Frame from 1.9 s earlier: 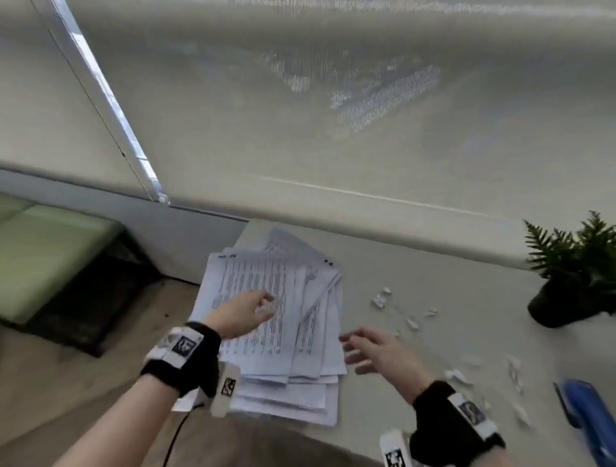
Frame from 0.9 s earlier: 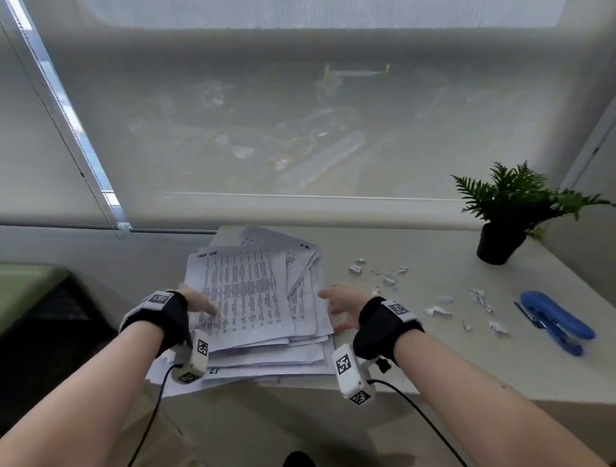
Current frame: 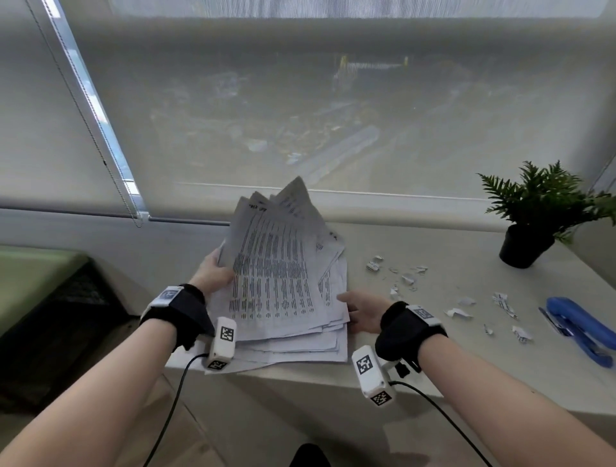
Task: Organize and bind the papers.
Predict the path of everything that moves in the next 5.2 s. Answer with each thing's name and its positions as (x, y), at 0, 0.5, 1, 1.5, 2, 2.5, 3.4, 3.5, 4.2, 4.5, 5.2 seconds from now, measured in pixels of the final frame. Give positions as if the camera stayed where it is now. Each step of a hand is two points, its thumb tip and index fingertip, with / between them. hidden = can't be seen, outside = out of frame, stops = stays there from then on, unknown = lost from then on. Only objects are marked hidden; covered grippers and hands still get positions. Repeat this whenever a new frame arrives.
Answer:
stack of printed papers: (281, 279) (304, 229) (305, 204) (321, 198) (317, 222) (314, 227) (342, 214) (355, 216) (396, 253) (408, 260) (410, 265)
left hand: (228, 275)/(235, 255) (272, 190)/(279, 173) (253, 216)/(252, 196) (275, 219)/(283, 216) (282, 221)/(263, 206) (273, 227)/(276, 214) (294, 195)/(299, 193) (318, 177)/(320, 175) (340, 236)/(335, 225) (347, 183)/(341, 201) (427, 223)/(425, 193)
right hand: (337, 301)/(332, 306) (361, 283)/(361, 277) (356, 218)/(348, 218) (366, 231)/(356, 213) (355, 214)/(353, 207) (353, 202)/(353, 195) (390, 175)/(391, 140) (396, 168)/(394, 161) (455, 256)/(459, 243) (471, 236)/(517, 185) (477, 233)/(465, 206)

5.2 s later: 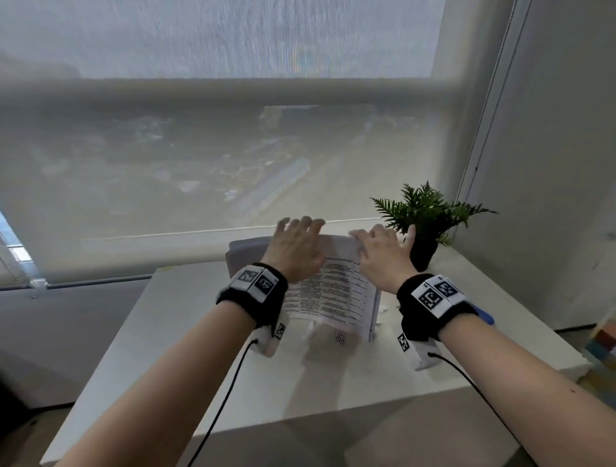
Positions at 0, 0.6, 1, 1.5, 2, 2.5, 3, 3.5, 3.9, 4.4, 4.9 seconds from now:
stack of printed papers: (322, 287) (310, 235) (313, 259) (312, 272) (313, 274) (316, 258) (307, 250) (336, 310) (337, 325) (341, 330) (341, 328)
blue stapler: (484, 316) (484, 316) (484, 316) (484, 316) (484, 316) (484, 316) (484, 316) (484, 316) (484, 316) (448, 299) (383, 244)
left hand: (323, 248)/(319, 222) (267, 220)/(261, 212) (277, 272)/(269, 266) (272, 276)/(270, 272) (267, 249)/(271, 247) (269, 243)/(270, 248) (262, 236)/(262, 234) (288, 271)/(294, 275) (287, 278)/(291, 283) (284, 285)/(286, 287) (288, 277)/(284, 281)
right hand: (364, 250)/(353, 229) (357, 234)/(349, 228) (343, 248)/(347, 243) (360, 218)/(349, 198) (353, 250)/(348, 242) (350, 233)/(344, 229) (338, 232)/(333, 223) (363, 271)/(363, 265) (367, 287)/(362, 284) (450, 295)/(468, 286) (383, 241)/(383, 238)

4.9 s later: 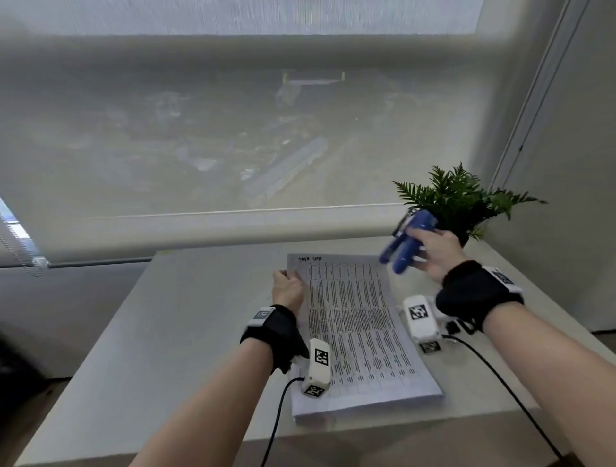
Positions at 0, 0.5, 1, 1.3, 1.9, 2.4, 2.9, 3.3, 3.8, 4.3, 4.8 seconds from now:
stack of printed papers: (351, 329) (353, 338) (351, 333) (353, 332) (352, 329) (348, 329) (347, 331) (330, 300) (220, 290) (176, 339) (176, 340)
blue stapler: (408, 241) (308, 232) (310, 235) (290, 228) (276, 226) (273, 226) (276, 217) (387, 281) (264, 301) (226, 350) (231, 362)
left hand: (293, 269)/(289, 273) (290, 267)/(291, 272) (290, 262)/(289, 262) (293, 262)/(288, 265) (295, 256)/(293, 257) (303, 262)/(303, 258) (298, 286)/(297, 275) (273, 271)/(278, 257) (165, 286)/(172, 266) (125, 332)/(123, 319) (129, 330)/(111, 312)
right hand: (405, 233)/(406, 229) (309, 226)/(333, 224) (307, 223)/(327, 222) (290, 211)/(297, 225) (266, 206)/(285, 229) (262, 207)/(281, 236) (271, 187)/(282, 203) (370, 252)/(375, 269) (264, 264)/(268, 275) (228, 331)/(237, 330) (228, 322)/(250, 309)

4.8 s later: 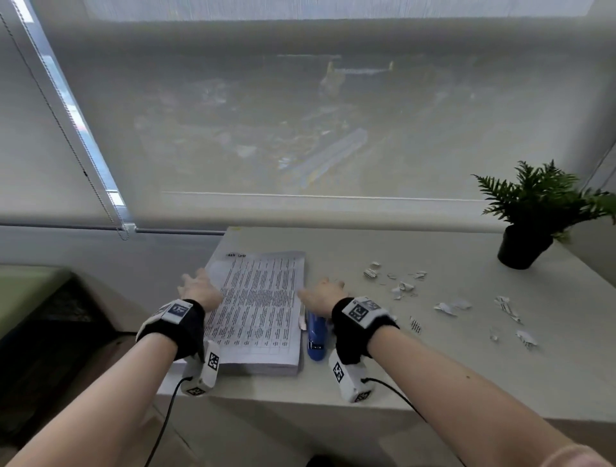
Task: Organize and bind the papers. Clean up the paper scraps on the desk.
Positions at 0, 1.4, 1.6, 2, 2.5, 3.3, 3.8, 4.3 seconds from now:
blue stapler: (317, 332) (322, 317) stops
bunch of paper scraps: (409, 289) (426, 317) (459, 318) (436, 320) (456, 328) (445, 328) (459, 330) (453, 332)
left hand: (217, 293)/(201, 275) (414, 344)/(396, 330) (429, 337)/(416, 332) (380, 281)/(368, 264) (415, 304)/(403, 286) (365, 338)/(352, 329) (439, 364)/(407, 337) (445, 383)/(453, 369)
right hand: (305, 296)/(322, 288) (397, 297)/(386, 284) (438, 321)/(419, 313) (419, 275)/(413, 260) (477, 300)/(461, 289) (471, 328)/(468, 322) (499, 353)/(494, 339) (507, 374)/(472, 351)

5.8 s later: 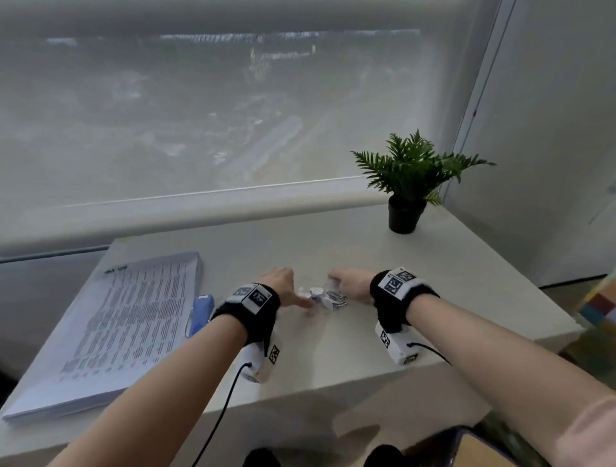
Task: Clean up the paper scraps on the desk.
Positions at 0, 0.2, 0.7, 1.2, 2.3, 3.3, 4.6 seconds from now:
bunch of paper scraps: (325, 297) (326, 299) (324, 298) (334, 288) (551, 437) hidden hidden
tan trash bin swing lid: (483, 454) (483, 454) (483, 454) (483, 454) (483, 454) outside outside
left hand: (315, 302)/(288, 290) (301, 273)/(280, 265) (324, 303)/(327, 289) (311, 284)/(319, 285) (534, 439)/(530, 435) outside (531, 347)/(533, 340)
right hand: (340, 285)/(338, 280) (361, 283)/(347, 268) (319, 295)/(331, 296) (345, 283)/(343, 280) (554, 437)/(550, 432) outside (563, 350)/(549, 339)

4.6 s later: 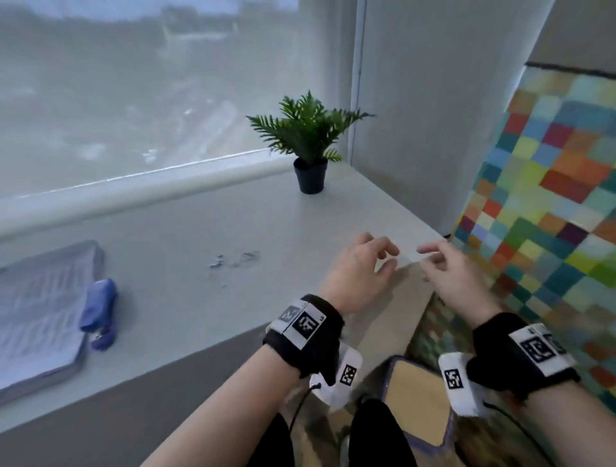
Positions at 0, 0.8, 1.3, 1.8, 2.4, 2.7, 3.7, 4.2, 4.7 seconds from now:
small bunch of paper scraps: (231, 260) (231, 260) (237, 267) (230, 270) (230, 267) (231, 265) (299, 227) (449, 327) hidden
left hand: (393, 259)/(397, 254) (199, 273)/(196, 258) (217, 276)/(223, 273) (212, 276)/(206, 263) (217, 271)/(221, 265) (212, 268)/(218, 263) (258, 234)/(261, 229) (430, 343)/(436, 343) (411, 385)/(406, 393)
right hand: (425, 260)/(415, 254) (251, 260)/(246, 254) (241, 262)/(236, 258) (231, 274)/(231, 254) (232, 261)/(232, 261) (233, 264)/(235, 259) (298, 234)/(296, 225) (452, 330)/(447, 324) (434, 407)/(430, 405)

